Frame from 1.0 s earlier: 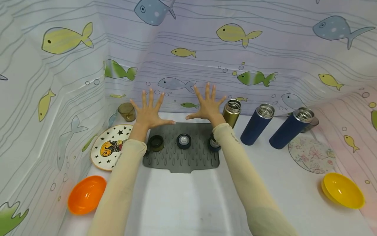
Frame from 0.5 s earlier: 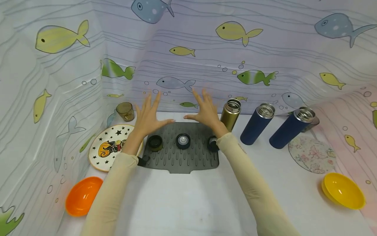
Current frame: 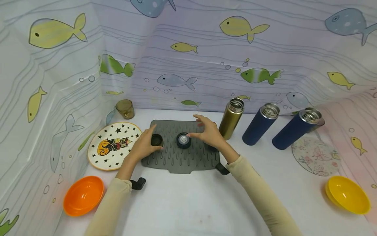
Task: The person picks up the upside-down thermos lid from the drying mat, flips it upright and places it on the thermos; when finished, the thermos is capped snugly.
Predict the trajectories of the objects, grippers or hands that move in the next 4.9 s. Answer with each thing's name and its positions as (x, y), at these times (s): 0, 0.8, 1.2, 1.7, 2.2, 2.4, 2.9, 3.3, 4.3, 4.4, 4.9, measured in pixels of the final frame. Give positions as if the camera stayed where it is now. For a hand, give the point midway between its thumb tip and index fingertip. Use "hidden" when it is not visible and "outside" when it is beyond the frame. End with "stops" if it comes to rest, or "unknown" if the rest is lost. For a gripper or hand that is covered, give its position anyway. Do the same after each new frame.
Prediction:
gold thermos lid: (157, 140) (175, 151) (180, 155) (187, 147) (188, 151) (189, 153) (193, 152) (199, 135) (230, 125) (236, 125) (249, 129)
gold thermos: (231, 119) (231, 119) (231, 119) (231, 119) (231, 119) (231, 119) (231, 119) (231, 119) (241, 143) (242, 143) (242, 146)
left hand: (155, 136) (174, 152) (180, 156) (178, 146) (185, 151) (188, 154) (195, 154) (200, 136) (232, 126) (238, 126) (251, 130)
right hand: (187, 125) (180, 148) (182, 154) (189, 149) (192, 155) (193, 157) (199, 152) (230, 117) (237, 133) (237, 134) (240, 137)

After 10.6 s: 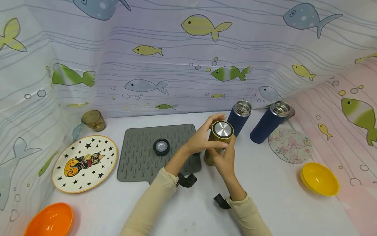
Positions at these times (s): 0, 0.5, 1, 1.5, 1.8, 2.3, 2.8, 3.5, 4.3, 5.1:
gold thermos lid: (222, 130) (221, 131) (222, 131) (221, 131) (222, 131) (222, 131) (221, 132) (213, 103) stops
gold thermos: (214, 150) (213, 150) (213, 149) (212, 152) (212, 153) (212, 148) (212, 149) (207, 122) (200, 119) (200, 119)
navy lid with dark top: (161, 147) (161, 147) (161, 147) (161, 147) (161, 147) (161, 147) (161, 147) (161, 147) (162, 146) (172, 156)
left hand: (222, 129) (223, 132) (222, 130) (220, 128) (221, 130) (221, 129) (222, 129) (168, 129) (161, 147) (171, 156)
right hand: (213, 138) (213, 139) (213, 138) (214, 139) (213, 139) (214, 139) (212, 139) (207, 111) (198, 127) (173, 155)

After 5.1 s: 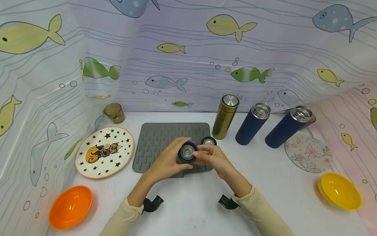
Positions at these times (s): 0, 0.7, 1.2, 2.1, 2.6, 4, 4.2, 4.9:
navy lid with dark top: (188, 152) (194, 150) (196, 150) (231, 123) (234, 123) (245, 131) stops
navy blue thermos: (252, 124) (252, 124) (252, 124) (254, 122) (242, 141) (236, 151) stops
left hand: (187, 153) (186, 151) (198, 152) (232, 124) (236, 122) (244, 128) stops
right hand: (189, 152) (197, 153) (201, 154) (251, 115) (237, 130) (234, 139) stops

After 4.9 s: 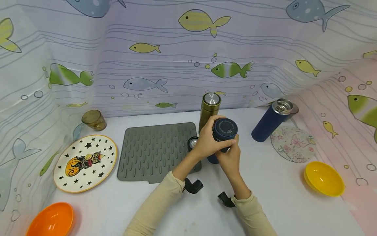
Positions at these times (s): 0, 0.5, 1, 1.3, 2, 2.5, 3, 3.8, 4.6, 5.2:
navy lid with dark top: (225, 130) (225, 130) (226, 130) (226, 130) (225, 130) (224, 131) (220, 134) (221, 134) (242, 104) (243, 103)
navy blue thermos: (217, 152) (217, 151) (218, 149) (218, 150) (217, 149) (217, 151) (215, 151) (215, 151) (234, 122) (234, 121)
left hand: (225, 128) (224, 128) (225, 127) (226, 126) (224, 126) (225, 129) (223, 135) (222, 137) (186, 142) (192, 145)
right hand: (216, 138) (217, 138) (216, 139) (216, 139) (215, 138) (216, 139) (212, 140) (212, 139) (231, 112) (234, 115)

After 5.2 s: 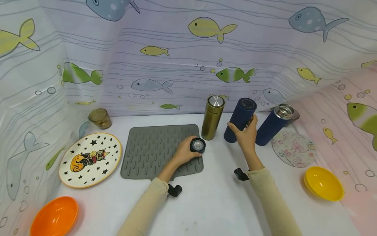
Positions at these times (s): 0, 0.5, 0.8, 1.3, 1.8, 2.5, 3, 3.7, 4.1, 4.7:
navy lid with silver top: (198, 146) (193, 149) (192, 156) (189, 158) (190, 156) (189, 164) (195, 145) (208, 131) (211, 128) (221, 128)
navy blue thermos: (273, 125) (273, 125) (273, 125) (273, 125) (273, 125) (273, 125) (273, 125) (269, 127) (248, 140) (225, 150)
left hand: (195, 146) (193, 151) (192, 158) (188, 160) (182, 158) (193, 168) (196, 147) (210, 131) (213, 130) (222, 132)
right hand: (237, 118) (207, 148) (195, 157) (194, 160) (196, 163) (196, 172) (254, 128) (274, 114) (247, 128) (222, 137)

